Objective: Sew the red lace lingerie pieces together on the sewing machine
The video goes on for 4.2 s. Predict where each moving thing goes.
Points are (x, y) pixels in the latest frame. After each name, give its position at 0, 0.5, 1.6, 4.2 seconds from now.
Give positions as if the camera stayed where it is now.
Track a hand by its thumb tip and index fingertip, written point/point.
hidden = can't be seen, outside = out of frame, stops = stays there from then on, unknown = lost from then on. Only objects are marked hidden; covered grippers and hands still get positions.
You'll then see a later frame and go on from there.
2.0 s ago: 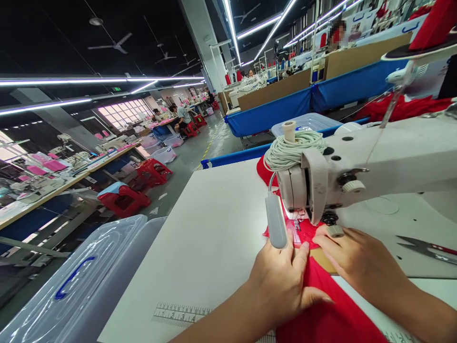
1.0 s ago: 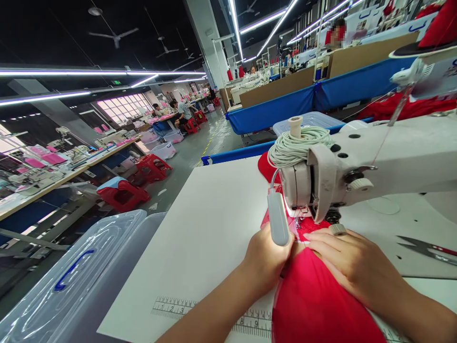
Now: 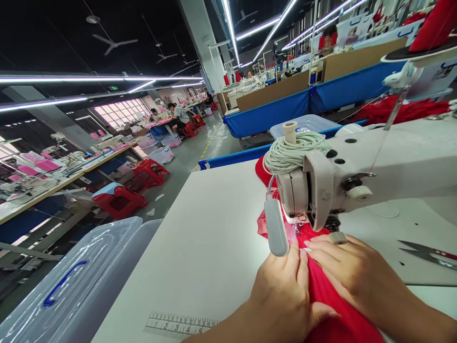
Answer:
red lace lingerie cup piece: (330, 303) (332, 306) (329, 301) (304, 263)
left hand: (357, 323)/(314, 252) (347, 310)/(309, 248) (323, 275)/(304, 242) unknown
right hand: (333, 262)/(312, 263) (329, 257)/(310, 256) (320, 252)/(304, 247) (320, 227)/(308, 209)

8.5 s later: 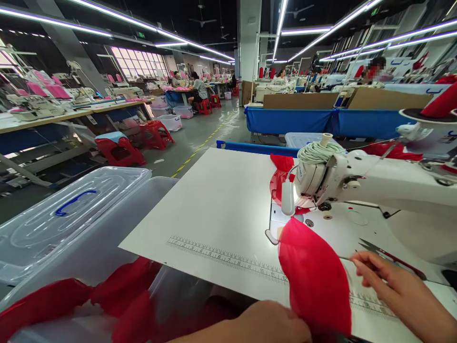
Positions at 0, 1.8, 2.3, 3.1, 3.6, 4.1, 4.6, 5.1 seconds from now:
red lace lingerie cup piece: (314, 276) (323, 236) (325, 242) (317, 272) (311, 279) (316, 276) (302, 260) (298, 260)
right hand: (346, 260)/(348, 267) (325, 222)/(313, 233) (328, 246)/(328, 233) (333, 248)/(328, 249) (319, 263)/(309, 258) (333, 248)/(324, 239) (310, 228)/(304, 233) (315, 237)/(303, 231)

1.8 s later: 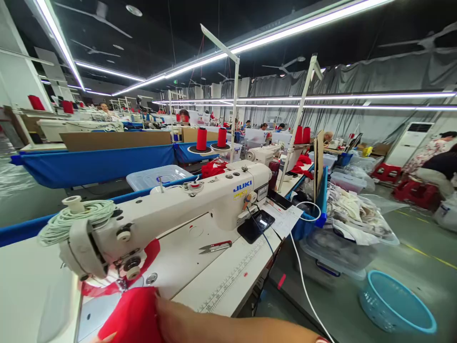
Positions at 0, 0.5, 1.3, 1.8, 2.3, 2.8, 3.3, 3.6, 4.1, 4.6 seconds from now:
red lace lingerie cup piece: (132, 319) (156, 309) outside outside outside outside outside outside outside outside
right hand: (126, 302)/(121, 328) (155, 315)/(163, 290) (174, 300)/(174, 303) outside (166, 307)/(164, 300) (141, 305)/(139, 318) (151, 310)/(138, 317) (134, 317)/(125, 337) (131, 319)/(124, 336) (143, 320)/(120, 338)

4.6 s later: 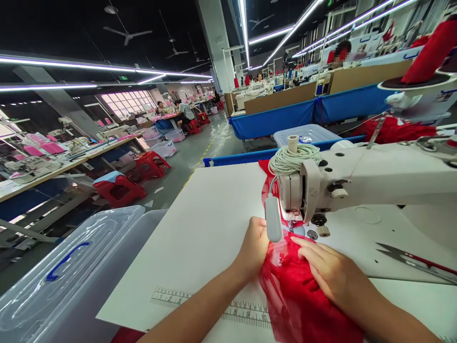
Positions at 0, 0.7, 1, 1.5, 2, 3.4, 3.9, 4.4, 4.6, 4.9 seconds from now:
red lace lingerie cup piece: (300, 291) (305, 282) (306, 284) (309, 283) (311, 286) (311, 279) (314, 278) stops
right hand: (316, 260)/(297, 255) (322, 261)/(300, 256) (318, 257)/(295, 252) (318, 255)/(301, 256) (318, 253)/(299, 252) (324, 256)/(306, 261) (326, 250)/(310, 259) (326, 247)/(309, 255) (327, 247)/(309, 254) (324, 245)/(308, 250)

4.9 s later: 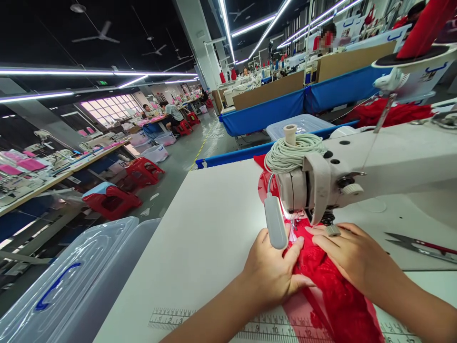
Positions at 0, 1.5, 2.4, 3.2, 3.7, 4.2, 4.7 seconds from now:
red lace lingerie cup piece: (327, 281) (326, 282) (324, 281) (323, 278) (323, 276) (322, 274) (321, 273)
left hand: (323, 292)/(301, 238) (329, 303)/(301, 243) (321, 287)/(302, 247) (327, 303)/(299, 240) (323, 295)/(301, 251) (321, 295)/(300, 245) (327, 303)/(301, 244)
right hand: (333, 242)/(316, 250) (325, 244)/(316, 253) (333, 248)/(310, 251) (326, 242)/(311, 246) (329, 250)/(305, 248) (333, 245)/(316, 254) (329, 243)/(319, 254)

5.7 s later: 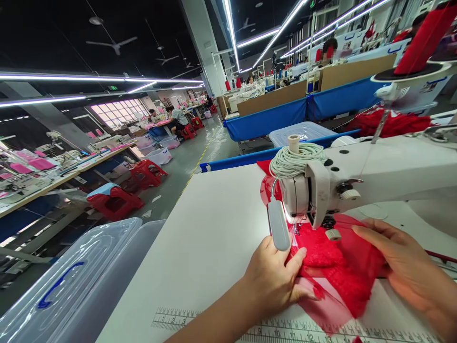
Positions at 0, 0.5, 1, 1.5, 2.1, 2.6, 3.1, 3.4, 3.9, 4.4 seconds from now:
red lace lingerie cup piece: (332, 267) (331, 265) (330, 265) (322, 277) (323, 277) (322, 275) (324, 278) (325, 276) (324, 276) (320, 269)
left hand: (324, 305)/(303, 250) (327, 306)/(303, 250) (324, 305)/(303, 249) (327, 310)/(305, 250) (328, 310)/(305, 249) (320, 296)/(301, 244) (325, 293)/(303, 262) (330, 312)/(304, 253) (332, 323)/(306, 255) (327, 300)/(304, 247)

